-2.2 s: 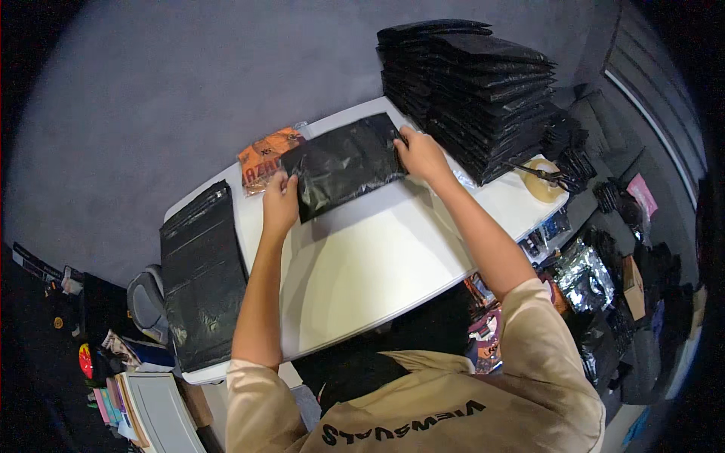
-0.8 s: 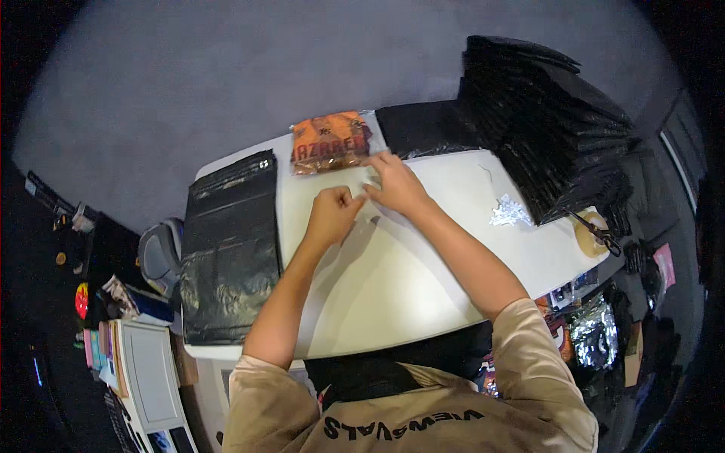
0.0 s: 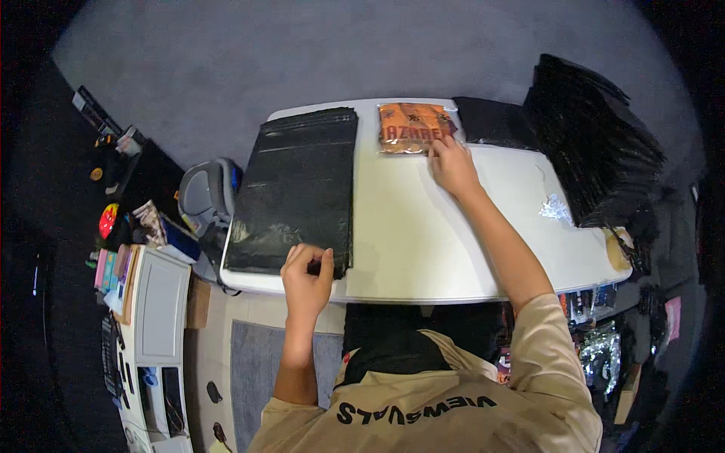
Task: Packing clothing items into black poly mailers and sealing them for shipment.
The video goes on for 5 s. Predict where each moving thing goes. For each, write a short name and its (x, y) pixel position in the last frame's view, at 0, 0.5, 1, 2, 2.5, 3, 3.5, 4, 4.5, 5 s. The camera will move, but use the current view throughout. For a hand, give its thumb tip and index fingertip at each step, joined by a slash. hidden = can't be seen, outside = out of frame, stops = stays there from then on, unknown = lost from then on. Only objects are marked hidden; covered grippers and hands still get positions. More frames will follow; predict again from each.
black poly mailer: (297, 191) (293, 194) (293, 195) (294, 197) (293, 195) (305, 207) (391, 235) (422, 225) (445, 183) (445, 183)
left hand: (326, 251)/(321, 261) (335, 277)/(331, 255) (333, 272)/(330, 257) (336, 270)/(331, 262) (325, 256)/(321, 255) (350, 265)/(345, 267) (382, 246)/(381, 236) (435, 249)/(419, 215) (431, 245)/(424, 210) (435, 233)/(418, 200)
right hand: (431, 157)/(432, 151) (356, 279)/(348, 260) stops

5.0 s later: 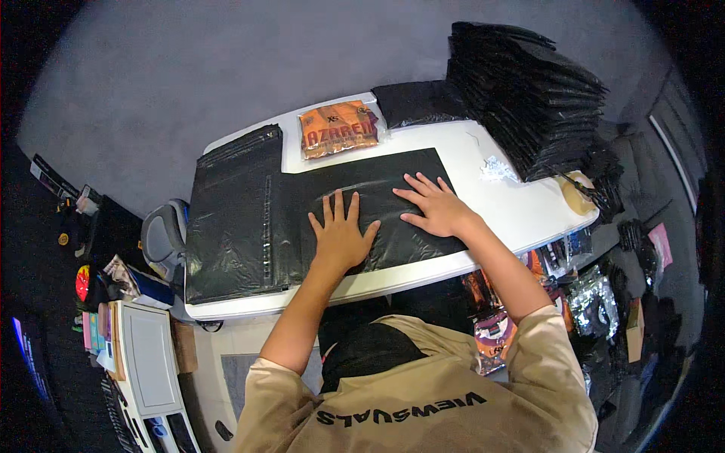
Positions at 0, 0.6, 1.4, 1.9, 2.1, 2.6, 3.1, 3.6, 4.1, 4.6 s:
orange shirt in clear bag: (339, 128) (340, 128) (363, 196) (368, 226) (371, 226) (371, 226) (371, 226) (371, 226) (366, 231) (346, 209)
left hand: (375, 224)/(352, 196) (334, 182)/(333, 183) (324, 205)/(307, 192) (369, 224)/(358, 191) (377, 229)/(367, 192) (381, 231)/(370, 194) (379, 229)/(367, 194) (374, 226)/(357, 190) (362, 208)/(345, 198) (326, 196)/(320, 195)
right hand: (403, 217)/(399, 191) (365, 149)/(364, 136) (394, 218)/(393, 212) (371, 223)/(370, 191) (377, 229)/(377, 189) (377, 227)/(383, 188) (377, 227)/(391, 188) (379, 226)/(402, 188) (394, 218)/(417, 184) (401, 205)/(418, 174)

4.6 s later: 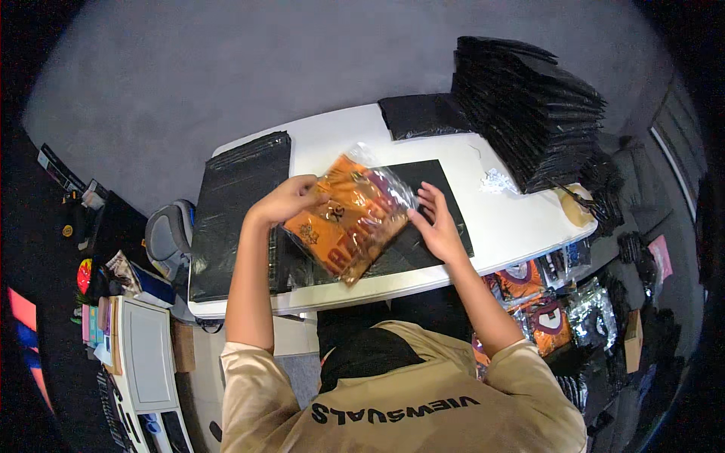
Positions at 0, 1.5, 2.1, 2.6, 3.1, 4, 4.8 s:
orange shirt in clear bag: (350, 216) (227, 236) (235, 229) (234, 223) (244, 235) (250, 230) (261, 224)
black poly mailer: (392, 243) (365, 221) stops
left hand: (332, 202)/(326, 202) (208, 246)/(195, 231) (209, 231)/(201, 216) (207, 231)/(209, 221) (221, 239)/(217, 224) (227, 227)/(223, 207) (241, 218)/(239, 201)
right hand: (403, 214)/(420, 184) (297, 249)/(290, 244) (297, 246)/(293, 240) (296, 249)/(291, 243) (303, 248)/(297, 242) (299, 244)/(295, 238) (298, 243)/(293, 238)

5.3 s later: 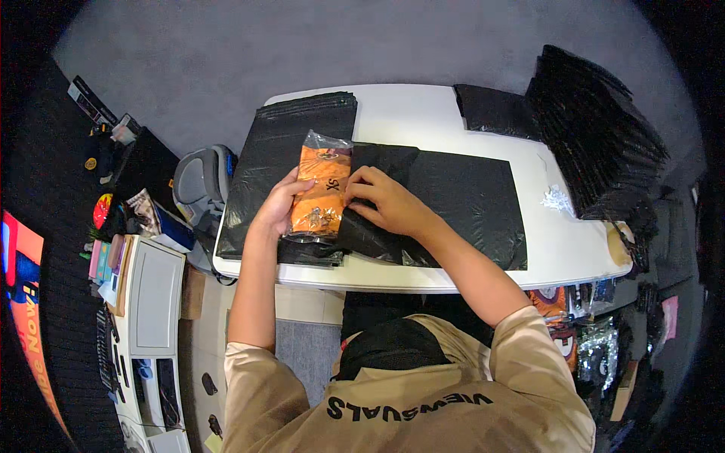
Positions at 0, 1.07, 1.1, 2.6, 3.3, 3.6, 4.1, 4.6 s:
orange shirt in clear bag: (324, 189) (329, 188) (336, 185) (354, 183) (352, 186) (352, 186) (367, 178) (366, 182)
black poly mailer: (431, 206) (423, 205) (429, 204) (435, 210) (434, 210) (433, 211) (443, 191) (447, 185)
left hand: (313, 180)/(316, 163) (327, 176)/(330, 161) (331, 175)/(334, 160) (347, 172)/(356, 154) (341, 177)/(356, 153) (342, 172)/(359, 152) (360, 161)/(370, 145) (364, 154)/(360, 148)
right hand: (353, 210)/(351, 201) (360, 142)/(358, 135) (364, 123)/(363, 118) (363, 127)/(361, 134) (360, 124)/(357, 132) (363, 131)/(358, 137) (364, 118)/(362, 122) (359, 226)/(355, 181)

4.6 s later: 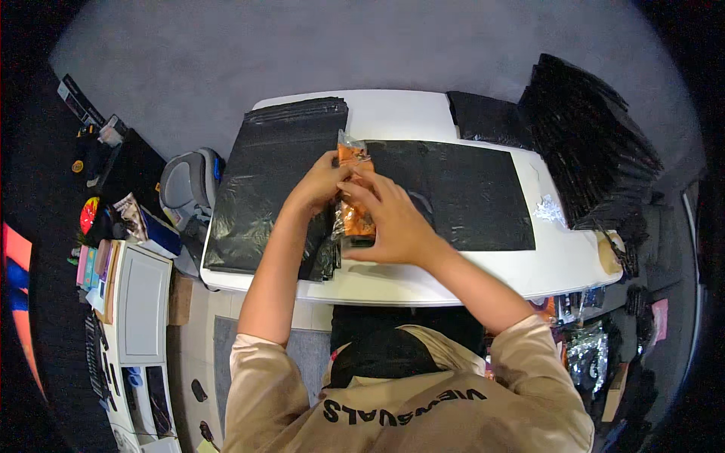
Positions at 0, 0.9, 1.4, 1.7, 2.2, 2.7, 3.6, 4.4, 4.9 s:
orange shirt in clear bag: (356, 193) (377, 182) (344, 154) (345, 216) (338, 223) hidden hidden hidden hidden
black poly mailer: (438, 196) (450, 189) (442, 195) (435, 199) (423, 206) (417, 211) (394, 224) (406, 221) (424, 174)
left hand: (354, 163)/(349, 156) (366, 198)/(352, 190) (346, 199)/(343, 176) (333, 202)/(329, 181) (324, 212)/(318, 190) (321, 212)/(314, 191) (335, 148)/(322, 131) (355, 139)/(354, 144) (362, 92)/(363, 94)
right hand: (349, 239)/(345, 193) (361, 209)/(377, 186) (336, 206)/(338, 199) (321, 198)/(328, 197) (315, 198)/(342, 204) (338, 152)/(341, 146) (430, 149)/(436, 161) (455, 142)/(457, 153) (487, 108)/(485, 111)

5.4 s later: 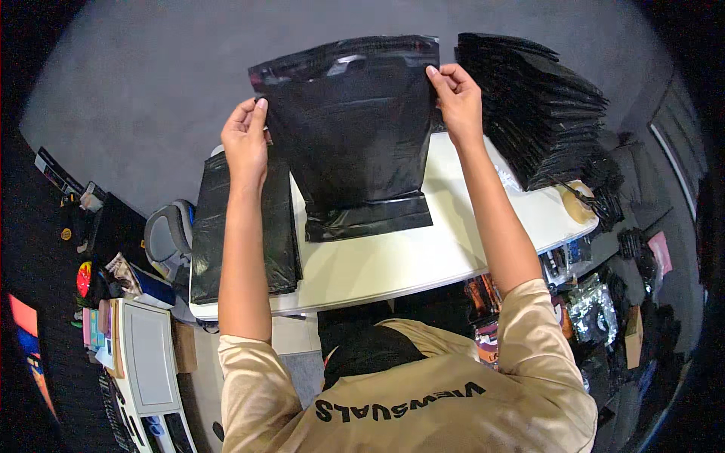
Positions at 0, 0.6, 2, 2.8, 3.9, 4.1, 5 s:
black poly mailer: (358, 142) (356, 154) (353, 140) (358, 210) (364, 205) stops
left hand: (263, 101)/(267, 101) (298, 129)/(301, 127) (265, 107)/(273, 115) (297, 176)/(298, 182) (388, 246)/(366, 199) (383, 249)/(364, 203) (364, 262)/(354, 224)
right hand: (429, 70)/(428, 76) (417, 80)/(403, 88) (414, 81)/(411, 92) (389, 160)/(393, 162) (367, 233)/(376, 197) (372, 234)/(379, 195) (377, 256)/(384, 217)

